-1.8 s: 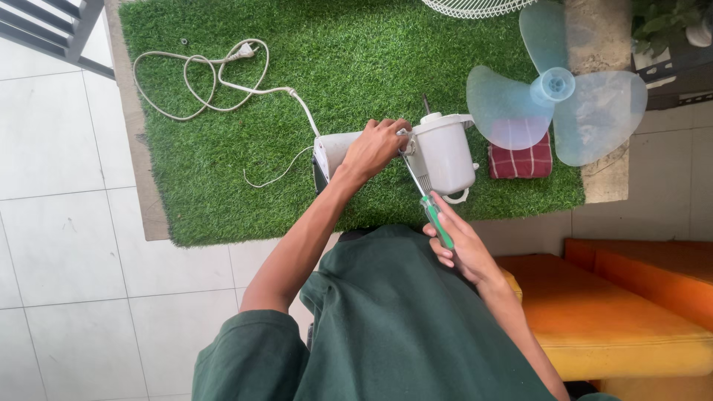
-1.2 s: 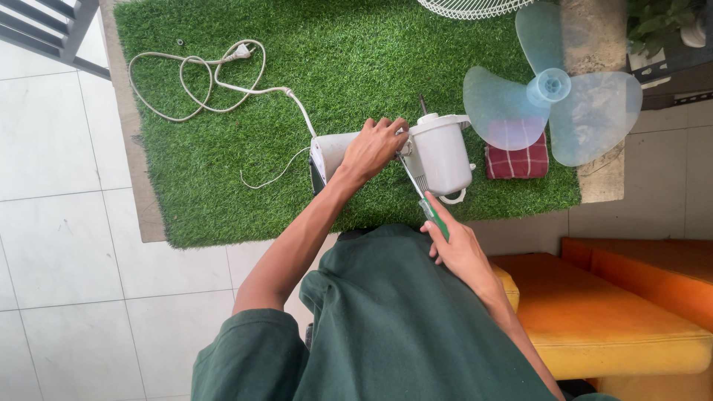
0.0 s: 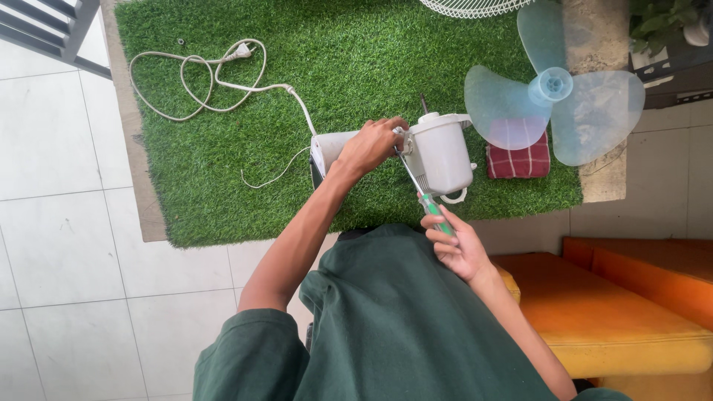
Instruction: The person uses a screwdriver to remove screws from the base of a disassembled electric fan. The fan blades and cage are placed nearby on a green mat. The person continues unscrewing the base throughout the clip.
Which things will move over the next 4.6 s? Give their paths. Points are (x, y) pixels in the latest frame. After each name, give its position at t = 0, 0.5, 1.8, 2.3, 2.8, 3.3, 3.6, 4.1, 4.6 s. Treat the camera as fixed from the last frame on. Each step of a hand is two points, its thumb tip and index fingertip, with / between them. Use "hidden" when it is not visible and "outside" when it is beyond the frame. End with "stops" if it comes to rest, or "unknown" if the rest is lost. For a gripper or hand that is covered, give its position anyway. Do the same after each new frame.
right hand: (443, 208)/(425, 202) (430, 212)/(422, 194) (448, 205)/(422, 189) (439, 205)/(421, 188) (423, 214)/(419, 187) (427, 218)/(428, 188) (450, 200)/(428, 200) (439, 205)/(421, 192) (425, 210)/(423, 189)

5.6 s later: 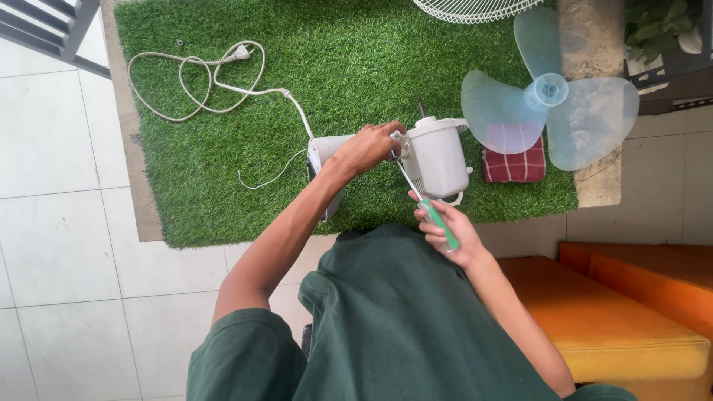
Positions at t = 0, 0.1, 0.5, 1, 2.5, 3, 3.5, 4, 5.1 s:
green-handled screwdriver: (426, 204) (426, 205) (424, 209) (418, 212) stops
right hand: (435, 201)/(411, 192) (436, 203)/(411, 190) (431, 202)/(409, 194) (418, 209)/(411, 200) (421, 205)/(408, 194) (417, 206)/(415, 190) (408, 213)/(420, 183) (418, 201)/(397, 198) (416, 210)/(407, 195)

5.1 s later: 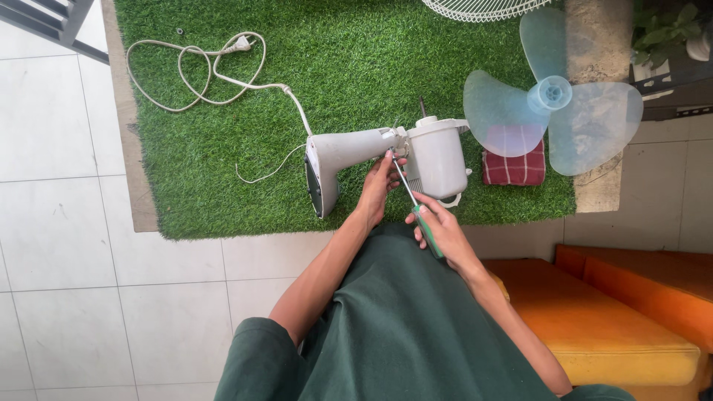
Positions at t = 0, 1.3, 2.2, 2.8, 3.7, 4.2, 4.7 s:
green-handled screwdriver: (418, 211) (409, 213) (415, 213) (418, 214) (441, 219) (514, 241) (538, 239)
silver bolt: (392, 153) (392, 152) (392, 154) (391, 155) (411, 154) (500, 163) (530, 175)
left hand: (388, 156)/(400, 157) (387, 158)/(403, 159) (390, 156)/(401, 162) (389, 157)/(403, 160) (411, 162)/(425, 167) (499, 175)/(509, 181) (533, 177)/(542, 183)
right hand: (421, 210)/(412, 194) (411, 215)/(402, 199) (406, 215)/(408, 196) (423, 205)/(407, 201) (446, 214)/(429, 208) (519, 233)/(501, 223) (541, 229)/(526, 223)

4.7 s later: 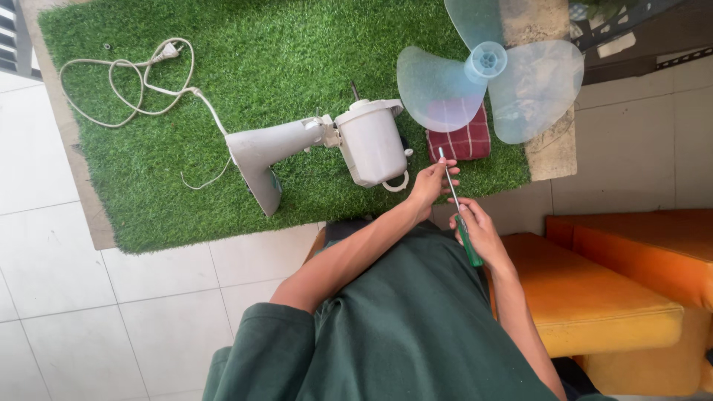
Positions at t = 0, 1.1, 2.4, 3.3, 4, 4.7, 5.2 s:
green-handled screwdriver: (460, 217) (432, 210) (430, 220) (315, 182) (310, 171) (322, 160) (338, 150)
white fan base with black underside: (260, 154) (260, 154) (260, 154) (261, 158) (301, 168) (298, 173) (311, 176)
silver bolt: (441, 153) (408, 162) (401, 152) stops
left hand: (446, 154)/(461, 158) (414, 162)/(426, 170) (389, 195)/(391, 198) (203, 175)/(211, 173) (258, 155)/(278, 158) (247, 142)/(267, 140) (237, 145)/(265, 128)
right hand: (460, 206)/(449, 201) (431, 198)/(422, 199) (428, 211)/(417, 211) (302, 187)/(304, 183) (295, 175)/(300, 175) (311, 158)/(314, 157) (326, 147)/(328, 135)

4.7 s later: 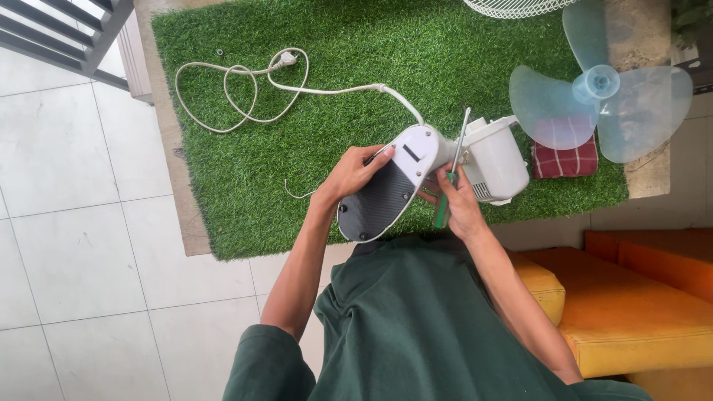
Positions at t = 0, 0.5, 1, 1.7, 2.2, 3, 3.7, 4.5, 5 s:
green-handled screwdriver: (452, 173) (483, 165) (482, 94) (438, 135) (432, 156) (426, 168) (439, 168) (451, 181) (457, 195)
white fan base with black underside: (393, 182) (417, 186) (427, 138) (350, 165) (313, 165) (348, 159) (399, 143) (407, 151) (413, 152)
left hand: (391, 151)/(393, 149) (408, 156)/(419, 139) (390, 126)/(396, 99) (333, 158)/(329, 142) (289, 173)/(312, 158) (314, 154)/(327, 143) (362, 142)/(386, 138) (387, 167)/(381, 138) (394, 167)/(392, 142)
right hand: (443, 171)/(440, 169) (475, 162)/(466, 149) (467, 102)/(458, 95) (427, 129)/(421, 128) (423, 154)/(417, 152) (415, 167)/(409, 164) (425, 172)/(423, 161) (445, 178)/(438, 165) (460, 200)/(458, 188)

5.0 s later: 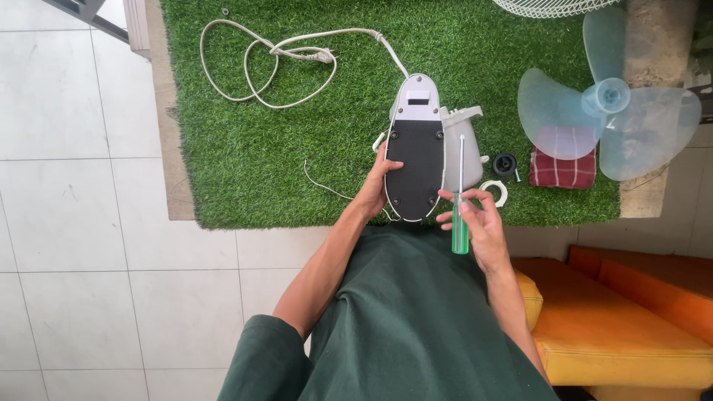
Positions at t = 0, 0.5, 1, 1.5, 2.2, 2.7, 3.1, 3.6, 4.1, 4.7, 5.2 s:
green-handled screwdriver: (460, 200) (456, 212) (455, 235) (453, 231) (438, 228) (433, 223) (436, 218) (432, 216) (426, 215) (427, 215) (420, 211)
white fan base with black underside: (414, 150) (418, 151) (411, 150) (409, 149) (410, 141) (404, 122) (405, 124) stops
left hand: (399, 164)/(398, 138) (405, 166)/(400, 138) (397, 155)/(398, 152) (392, 156)/(400, 153) (393, 152)/(400, 147) (387, 137)/(397, 133) (387, 137)/(399, 134) (389, 136)/(399, 132) (389, 133)/(401, 128) (390, 140)/(400, 134) (386, 140)/(397, 132)
right hand: (462, 205)/(461, 194) (468, 228)/(455, 192) (468, 239)/(446, 234) (477, 243)/(445, 226) (455, 253)/(438, 221) (462, 254)/(429, 229) (441, 256)/(430, 224) (438, 241)/(428, 219) (430, 240)/(420, 220) (430, 241)/(420, 219) (414, 228)/(416, 192)

